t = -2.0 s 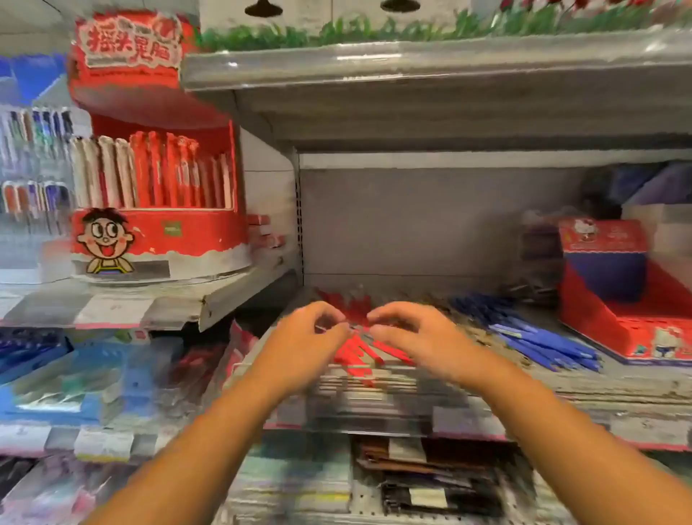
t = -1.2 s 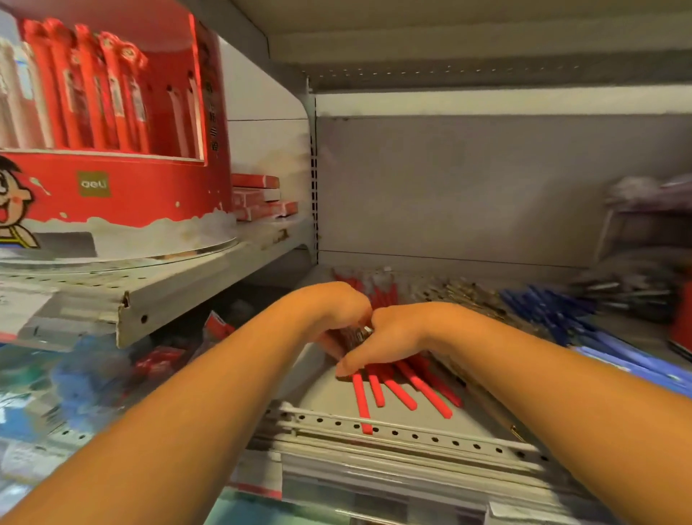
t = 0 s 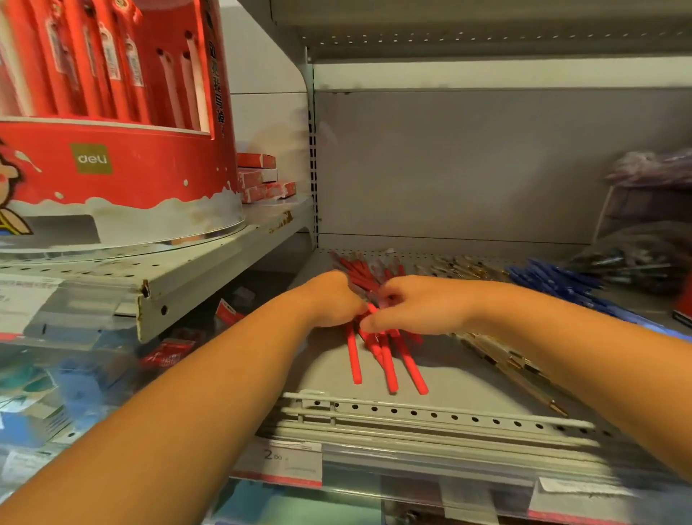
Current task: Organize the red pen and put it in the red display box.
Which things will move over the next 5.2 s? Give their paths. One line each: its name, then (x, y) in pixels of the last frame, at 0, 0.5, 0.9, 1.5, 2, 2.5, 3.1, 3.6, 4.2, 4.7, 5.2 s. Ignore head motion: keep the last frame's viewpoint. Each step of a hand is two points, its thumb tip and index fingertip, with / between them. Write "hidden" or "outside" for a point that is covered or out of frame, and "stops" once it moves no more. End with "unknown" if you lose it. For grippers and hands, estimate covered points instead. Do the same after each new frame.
bunch of red pens: (383, 346) (382, 347) (370, 333) (369, 333) (365, 337) (367, 338) (368, 332) (370, 337) (399, 334) (393, 340) (371, 331)
second bunch of red pens: (368, 273) (368, 273) (368, 273) (391, 291) (392, 290) (402, 294) (422, 265) (432, 324) (445, 338) hidden hidden
left hand: (363, 307)/(360, 317) (386, 300)/(362, 313) (363, 292)/(359, 304) (351, 269)/(353, 278) (345, 276)/(345, 282) (348, 276)/(344, 282) (352, 276)/(353, 284) (365, 268)/(364, 282) (409, 280)/(380, 282) (412, 288)/(390, 295) (390, 281)/(370, 274)
right hand: (357, 322)/(371, 325) (391, 397)/(372, 323) (370, 332)/(367, 313) (350, 275)/(363, 272) (340, 278)/(358, 288) (367, 273)/(375, 273) (397, 237)/(401, 241) (393, 297)/(395, 300) (419, 330)/(400, 292) (449, 407)/(406, 306) (410, 363)/(376, 299)

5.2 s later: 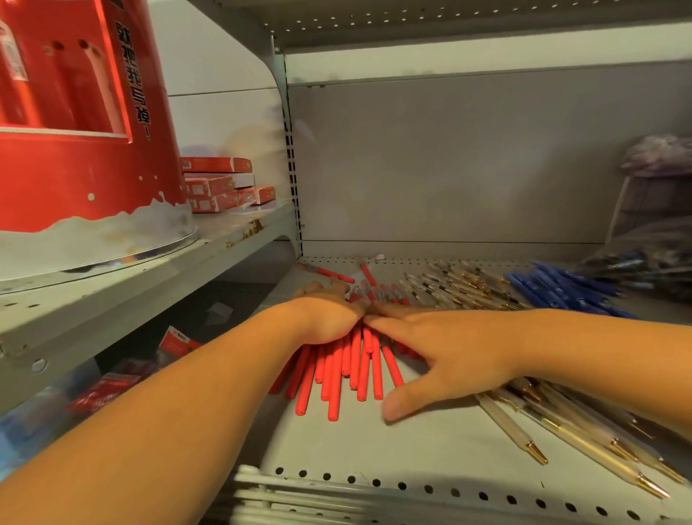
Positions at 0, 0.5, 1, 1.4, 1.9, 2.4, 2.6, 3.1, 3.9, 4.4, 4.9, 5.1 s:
bunch of red pens: (344, 359) (341, 359) (339, 360) (340, 357) (347, 355) (360, 359) (357, 360) (358, 355) (370, 356) (363, 352) stops
single red pen: (329, 273) (329, 273) (329, 273) (329, 273) (329, 273) (329, 273) (329, 273) (329, 273) (355, 245) (378, 292) hidden hidden
left hand: (369, 297)/(350, 288) (366, 300)/(359, 314) (373, 309)/(354, 313) (356, 308)/(343, 309) (352, 290)/(345, 309) (374, 300)/(341, 297) (375, 295)/(341, 302) (387, 304)/(354, 304) (391, 329)/(323, 293) unknown
right hand: (378, 410)/(346, 323) (387, 336)/(368, 316) (390, 305)/(399, 301) (391, 298)/(395, 298) (367, 301)/(372, 310) (397, 327)/(400, 338) (398, 317)/(401, 330) (334, 275)/(353, 272) (349, 247)/(355, 239) (376, 301)/(366, 300) (414, 327)/(394, 316) (417, 336)/(404, 332)

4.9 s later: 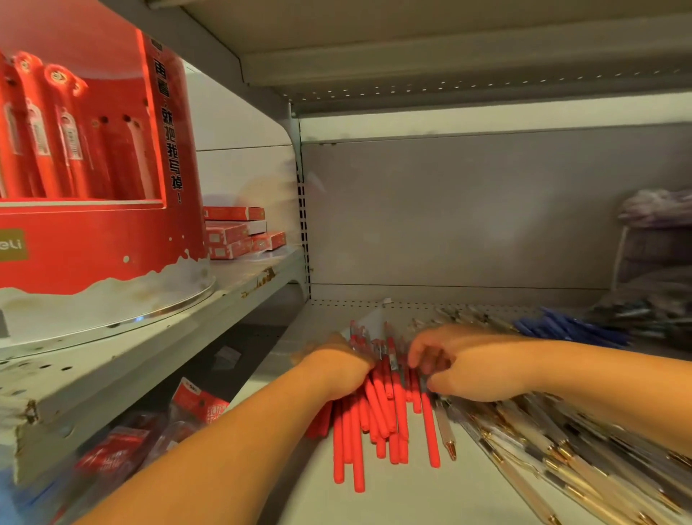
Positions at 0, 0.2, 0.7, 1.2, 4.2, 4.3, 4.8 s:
bunch of red pens: (375, 406) (374, 408) (379, 399) (378, 394) (362, 386) (364, 387) (374, 411)
bunch of clear gold-tipped pens: (551, 438) (551, 438) (551, 438) (551, 438) (551, 438) (551, 438) (578, 438)
left hand: (372, 355)/(347, 356) (376, 347)/(342, 348) (421, 400)/(381, 354) (441, 453)/(419, 369) (367, 398)/(354, 338) (368, 395)/(354, 338) (436, 364)/(406, 353)
right hand: (426, 381)/(405, 368) (429, 390)/(416, 384) (395, 332)/(393, 329) (373, 338)/(376, 341) (395, 389)/(350, 339) (397, 388)/(355, 340) (467, 364)/(457, 346)

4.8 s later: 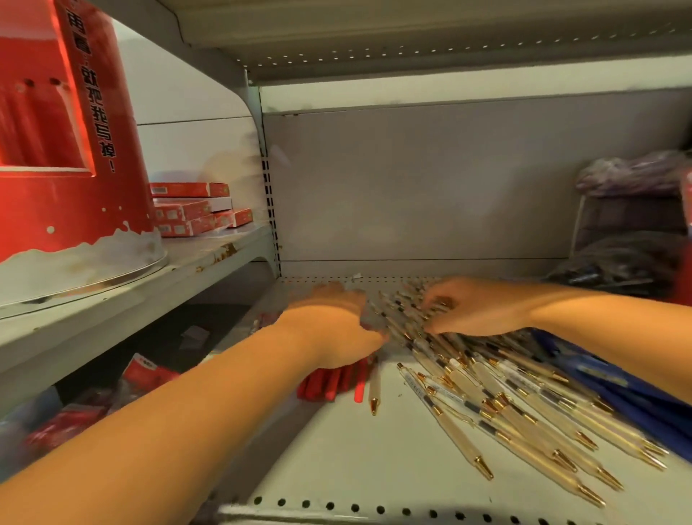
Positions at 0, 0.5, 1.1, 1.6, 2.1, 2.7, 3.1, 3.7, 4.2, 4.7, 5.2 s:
bunch of red pens: (328, 377) (316, 364) stops
bunch of clear gold-tipped pens: (492, 384) (486, 395) (474, 394) (482, 394) (479, 389) (463, 378) (429, 373) (423, 368) (416, 373) (427, 374) (408, 375)
left hand: (388, 330)/(363, 322) (373, 349)/(371, 370) (418, 371)/(378, 369) (439, 376)/(394, 366) (404, 358)/(402, 370) (385, 350)/(379, 342) (364, 321)/(382, 316) (393, 354)/(385, 353) (389, 343)/(367, 360) (427, 347)/(411, 328) (405, 350)/(410, 341)
right hand: (420, 329)/(414, 314) (421, 367)/(446, 329) (427, 366)/(445, 352) (437, 347)/(447, 340) (427, 341)/(422, 311) (401, 339)/(394, 307) (385, 312)/(386, 296) (373, 283)/(375, 295) (393, 347)/(399, 345) (465, 443)/(464, 400) (442, 355)/(459, 343)

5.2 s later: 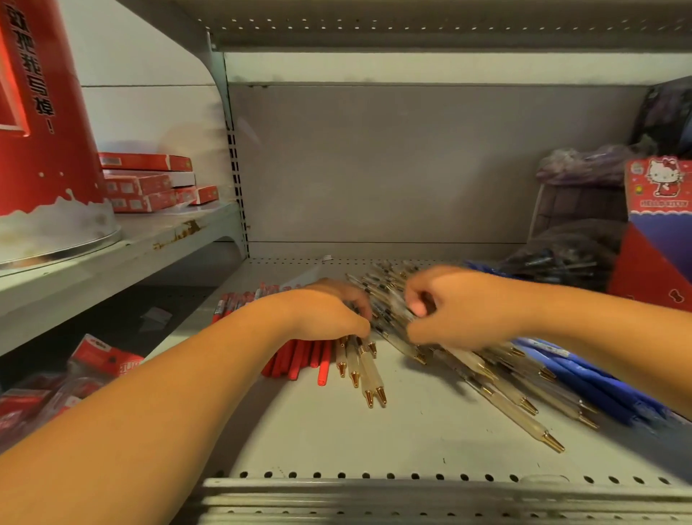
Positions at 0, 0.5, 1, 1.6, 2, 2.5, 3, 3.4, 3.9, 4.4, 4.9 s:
second bunch of clear gold-tipped pens: (519, 384) (519, 384) (533, 370) (529, 355) (396, 336) hidden hidden hidden hidden hidden hidden
left hand: (371, 328)/(376, 319) (395, 314)/(388, 300) (402, 342)/(391, 333) (394, 342)/(391, 325) (347, 303)/(363, 291) (383, 303)/(371, 284) (390, 288)/(375, 276) (388, 286)/(374, 291) (376, 267)/(360, 294) (388, 279)/(386, 290) (391, 280)/(397, 287)
right hand: (406, 331)/(422, 320) (426, 341)/(452, 328) (458, 367)/(475, 352) (477, 352)/(502, 344) (359, 305)/(379, 315) (414, 392)/(377, 320) (419, 416)/(374, 320) (407, 415)/(373, 326) (402, 406)/(386, 341) (424, 421)/(377, 326) (373, 403)/(353, 314)

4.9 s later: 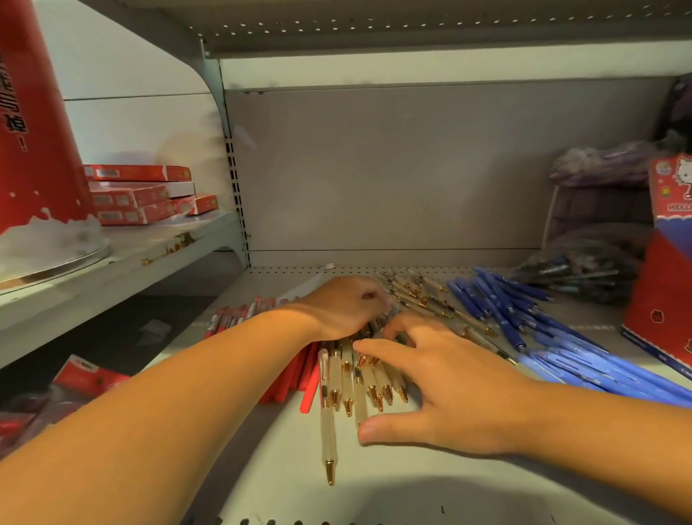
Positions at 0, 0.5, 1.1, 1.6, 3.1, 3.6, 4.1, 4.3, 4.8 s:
bunch of clear gold-tipped pens: (362, 373) (363, 366) (359, 345) (353, 381) (373, 367) (373, 371) (373, 372) (370, 368) (376, 370)
third bunch of clear gold-tipped pens: (419, 294) (419, 294) (419, 294) (419, 294) (419, 295) (406, 289) (417, 263) (412, 321) (422, 346)
left hand: (391, 294)/(398, 300) (380, 293)/(388, 293) (376, 288)/(389, 308) (367, 311)/(377, 318) (381, 310)/(373, 302) (402, 339)/(397, 312) (398, 339)/(389, 303) (372, 305)/(375, 283) (419, 303)/(412, 304)
right hand: (363, 440)/(346, 334) (381, 400)/(374, 369) (311, 474)/(294, 424) (302, 371)/(330, 362) (395, 275)/(417, 269) (380, 295)/(390, 294) (395, 263)/(399, 266) (384, 316)/(387, 319) (398, 361)/(399, 348)

